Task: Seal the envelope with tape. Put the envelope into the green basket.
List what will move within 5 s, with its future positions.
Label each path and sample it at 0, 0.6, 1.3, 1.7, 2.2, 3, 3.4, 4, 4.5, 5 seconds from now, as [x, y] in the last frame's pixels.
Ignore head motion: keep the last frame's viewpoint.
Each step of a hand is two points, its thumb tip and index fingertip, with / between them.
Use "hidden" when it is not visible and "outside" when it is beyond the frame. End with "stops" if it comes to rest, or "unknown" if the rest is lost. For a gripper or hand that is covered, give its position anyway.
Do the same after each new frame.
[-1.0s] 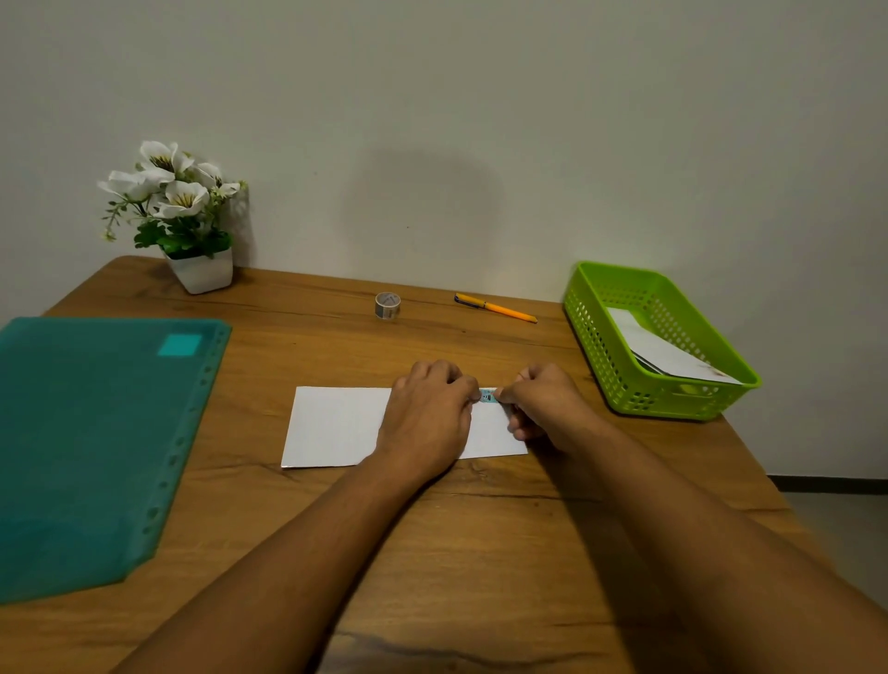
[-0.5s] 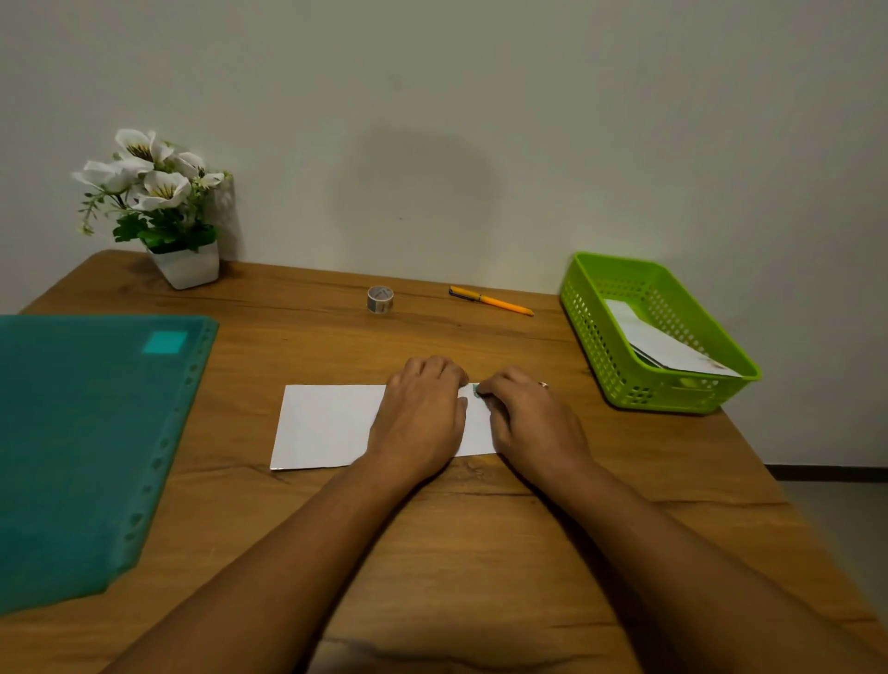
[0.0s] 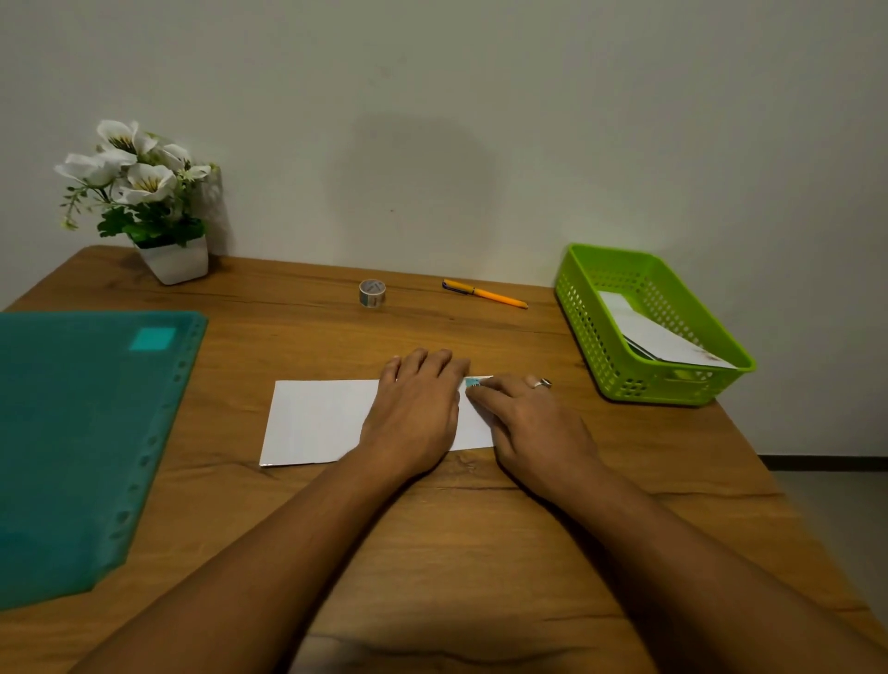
white envelope: [384, 418] [384, 419] [380, 420] [380, 419] [385, 415] [384, 420] [394, 435] [401, 390] [542, 313] [675, 318]
small blue patterned piece of tape: [475, 384] [479, 387] [470, 382] [465, 380] [470, 383] [473, 392] [481, 386] [508, 383] [666, 341] [740, 361]
left hand: [454, 384]/[465, 351] [457, 392]/[472, 367] [452, 388]/[449, 347] [452, 388]/[452, 348] [454, 392]/[451, 353] [334, 455]/[320, 379] [323, 426]/[323, 413] [285, 412]/[292, 387] [427, 264]/[427, 267] [678, 382]/[678, 335]
right hand: [492, 410]/[472, 391] [484, 400]/[488, 374] [458, 395]/[457, 368] [471, 405]/[475, 376] [471, 413]/[483, 382] [459, 430]/[466, 392] [476, 422]/[506, 372] [508, 410]/[506, 413] [659, 380]/[666, 391] [721, 372]/[720, 372]

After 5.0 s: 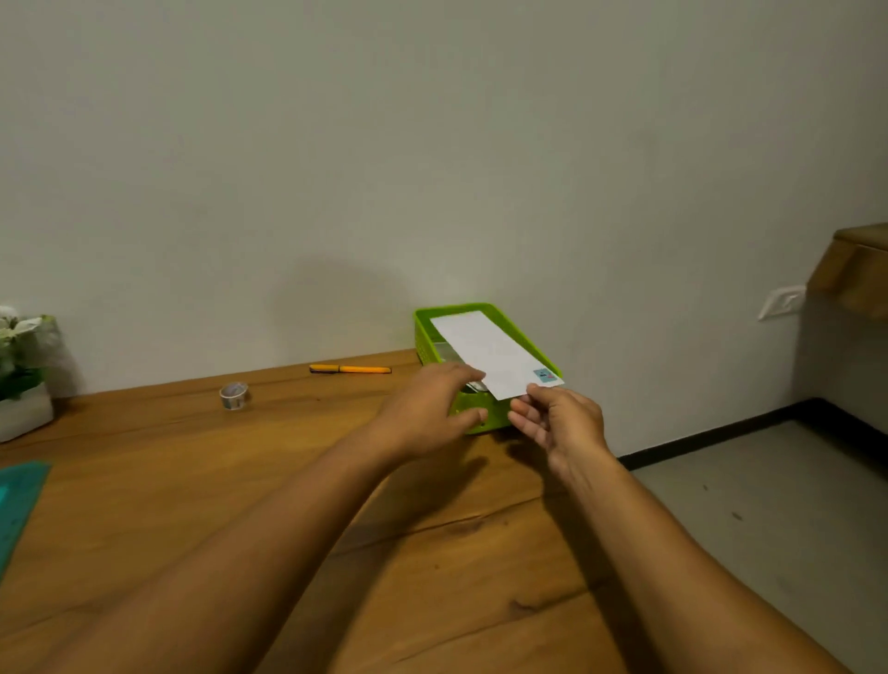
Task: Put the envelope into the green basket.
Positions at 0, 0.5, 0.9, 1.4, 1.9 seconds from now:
white envelope: [491, 353] [482, 369] stops
small blue patterned piece of tape: [545, 375] [525, 377] stops
left hand: [483, 407]/[481, 369] [484, 432]/[484, 376] [383, 466]/[384, 405] [131, 512]/[81, 487] [173, 509]/[132, 474]
right hand: [525, 389]/[526, 389] [513, 379]/[516, 405] [421, 401]/[438, 436] [256, 490]/[277, 457] [252, 483]/[278, 452]

